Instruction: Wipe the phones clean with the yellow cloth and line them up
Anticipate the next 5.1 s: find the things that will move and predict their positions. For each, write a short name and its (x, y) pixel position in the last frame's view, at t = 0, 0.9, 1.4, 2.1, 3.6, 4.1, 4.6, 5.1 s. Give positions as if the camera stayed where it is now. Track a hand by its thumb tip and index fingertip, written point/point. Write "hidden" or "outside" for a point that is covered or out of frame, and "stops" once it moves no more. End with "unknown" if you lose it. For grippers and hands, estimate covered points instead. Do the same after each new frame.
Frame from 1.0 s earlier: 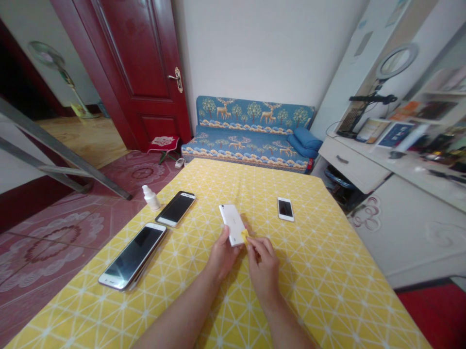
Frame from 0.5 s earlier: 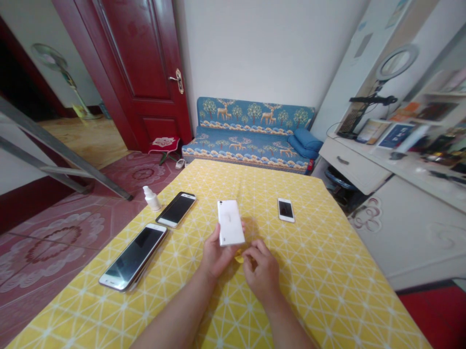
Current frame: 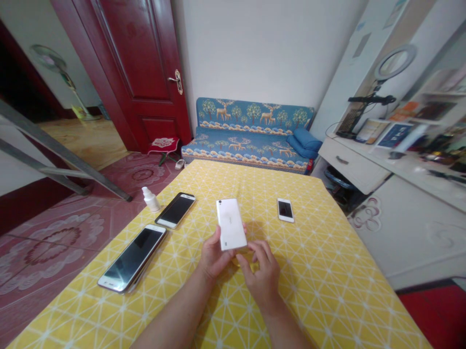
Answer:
white smartphone with white back: (231, 224) (308, 207) (301, 213) stops
yellow cleaning cloth: (243, 262) (251, 270) (251, 270) (246, 267) (249, 263) (270, 239) (268, 232) (285, 242)
white smartphone with pale gold back: (176, 208) (176, 208) (176, 208) (176, 208) (231, 213) (239, 225) (253, 239) (253, 240)
left hand: (221, 224)/(237, 219) (251, 242)/(254, 232) (250, 240)/(253, 232) (237, 229)/(239, 223) (238, 223)/(234, 216) (238, 229)/(244, 221) (244, 232)/(263, 238) (242, 233)/(262, 241)
right hand: (241, 255)/(246, 245) (313, 221)/(315, 219) (309, 224)/(309, 220) (239, 274)/(240, 260) (248, 248)/(248, 251) (276, 237)/(274, 240) (265, 239)/(266, 234) (287, 245)/(282, 244)

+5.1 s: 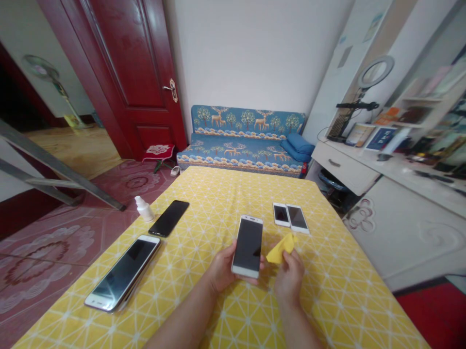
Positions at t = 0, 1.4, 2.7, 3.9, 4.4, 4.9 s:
yellow cleaning cloth: (282, 248) (241, 245) (270, 229) (231, 248) (237, 240) (276, 224)
white smartphone with pale gold back: (248, 247) (248, 251) (257, 262) (237, 228) (252, 231) (258, 252)
left hand: (238, 240)/(259, 248) (245, 244)/(257, 243) (252, 256)/(267, 261) (235, 235)/(247, 240) (246, 249)/(251, 249) (251, 253)/(261, 244)
right hand: (283, 251)/(279, 250) (254, 241)/(259, 243) (277, 237)/(275, 222) (243, 261)/(233, 245) (246, 252)/(237, 238) (281, 234)/(277, 223)

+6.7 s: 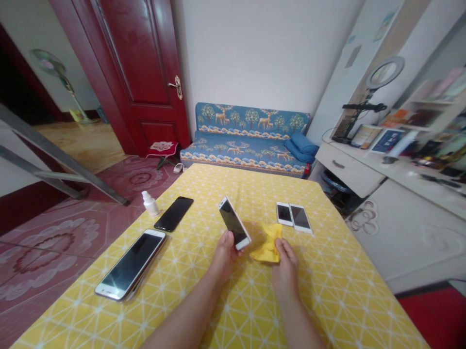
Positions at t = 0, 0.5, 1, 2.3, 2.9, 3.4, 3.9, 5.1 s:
yellow cleaning cloth: (268, 245) (230, 247) (256, 232) (241, 275) (241, 275) (241, 275) (241, 275) (227, 262)
white smartphone with pale gold back: (234, 224) (245, 231) (256, 255) (246, 231) (313, 233) (317, 221) stops
black smartphone: (174, 213) (174, 213) (174, 213) (174, 213) (174, 213) (174, 213) (174, 213) (209, 224)
left hand: (236, 231)/(241, 233) (242, 241)/(249, 242) (252, 247)/(263, 252) (235, 233)/(242, 224) (248, 243)/(252, 234) (249, 245)/(254, 240) (245, 239)/(249, 232) (216, 230)/(201, 210)
right hand: (274, 241)/(270, 243) (237, 260)/(228, 246) (259, 245)/(255, 228) (242, 253)/(247, 236) (326, 243)/(328, 234) (329, 226)/(328, 223) (269, 226)/(268, 219) (228, 272)/(230, 250)

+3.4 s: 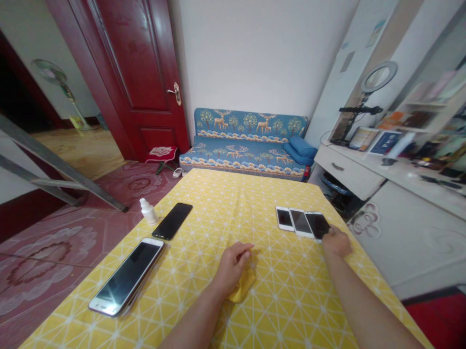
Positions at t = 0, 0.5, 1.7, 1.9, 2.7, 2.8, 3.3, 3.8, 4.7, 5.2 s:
yellow cleaning cloth: (244, 285) (244, 285) (227, 273) (240, 272) (264, 253) (247, 256) (242, 259) (244, 259) (270, 239) (247, 260)
black smartphone: (173, 221) (173, 221) (208, 231) (225, 236) (246, 246) (244, 243) (240, 238) (250, 247) (259, 277) (256, 258)
left hand: (249, 252)/(255, 247) (245, 247)/(250, 239) (215, 237)/(200, 216) (227, 232)/(222, 227) (236, 240)/(254, 249) (235, 240)/(250, 248) (230, 237)/(244, 242) (237, 245)/(249, 254) (258, 270)/(268, 258) (254, 265)/(257, 257)
right hand: (330, 231)/(330, 227) (269, 232)/(269, 224) (229, 282)/(230, 258) (236, 268)/(236, 265) (270, 253)/(267, 247) (251, 261)/(245, 252) (245, 264)/(241, 262) (249, 260)/(241, 251) (281, 246)/(271, 236) (258, 266)/(246, 260)

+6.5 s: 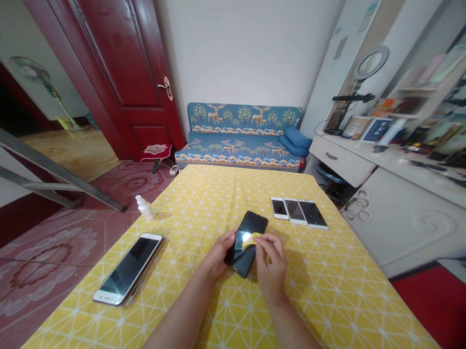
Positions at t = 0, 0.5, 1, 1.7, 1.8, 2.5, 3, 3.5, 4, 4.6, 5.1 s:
yellow cleaning cloth: (252, 239) (275, 245) (274, 244) (272, 242) (272, 238) (268, 238) (276, 237) (274, 238) (265, 246) stops
black smartphone: (246, 242) (256, 266) (234, 238) (237, 243) (236, 241) (235, 241) (237, 243) (236, 243) (235, 241) (231, 237) (231, 236)
left hand: (238, 235)/(244, 228) (251, 249)/(259, 241) (228, 230)/(250, 232) (233, 231)/(252, 233) (231, 230)/(248, 230) (230, 230)/(252, 233) (231, 232)/(251, 233) (230, 232)/(252, 229) (229, 231)/(246, 229) stops
right hand: (261, 246)/(254, 240) (283, 238)/(277, 236) unknown

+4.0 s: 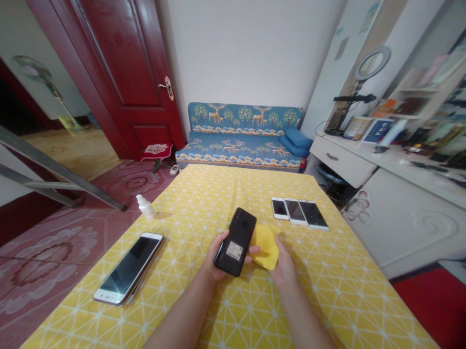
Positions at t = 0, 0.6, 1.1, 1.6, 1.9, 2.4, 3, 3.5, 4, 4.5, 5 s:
yellow cleaning cloth: (265, 246) (262, 244) (262, 245) (273, 239) (266, 238) (255, 231) (235, 246) (253, 235) (247, 253) (239, 269) (239, 269)
black smartphone: (235, 241) (231, 237) (231, 236) (234, 239) (249, 249) (251, 265) (230, 229) (240, 246) (227, 228) (240, 230) (278, 241)
left hand: (229, 231)/(246, 229) (226, 228)/(244, 231) (226, 228)/(244, 231) (230, 229)/(249, 230) (244, 238)/(260, 243) (249, 247)/(263, 253) (224, 225)/(241, 226) (231, 232)/(247, 239) (216, 224)/(237, 219) (241, 236)/(231, 214) (240, 233)/(238, 221)
right hand: (274, 233)/(263, 231) (264, 241)/(270, 228) (265, 243)/(266, 231) (277, 236)/(278, 235) (270, 238)/(268, 230) (260, 245)/(253, 230) (243, 263)/(230, 251) (258, 250)/(249, 237) (251, 256)/(243, 253) (247, 251)/(246, 237) (285, 251)/(286, 246)

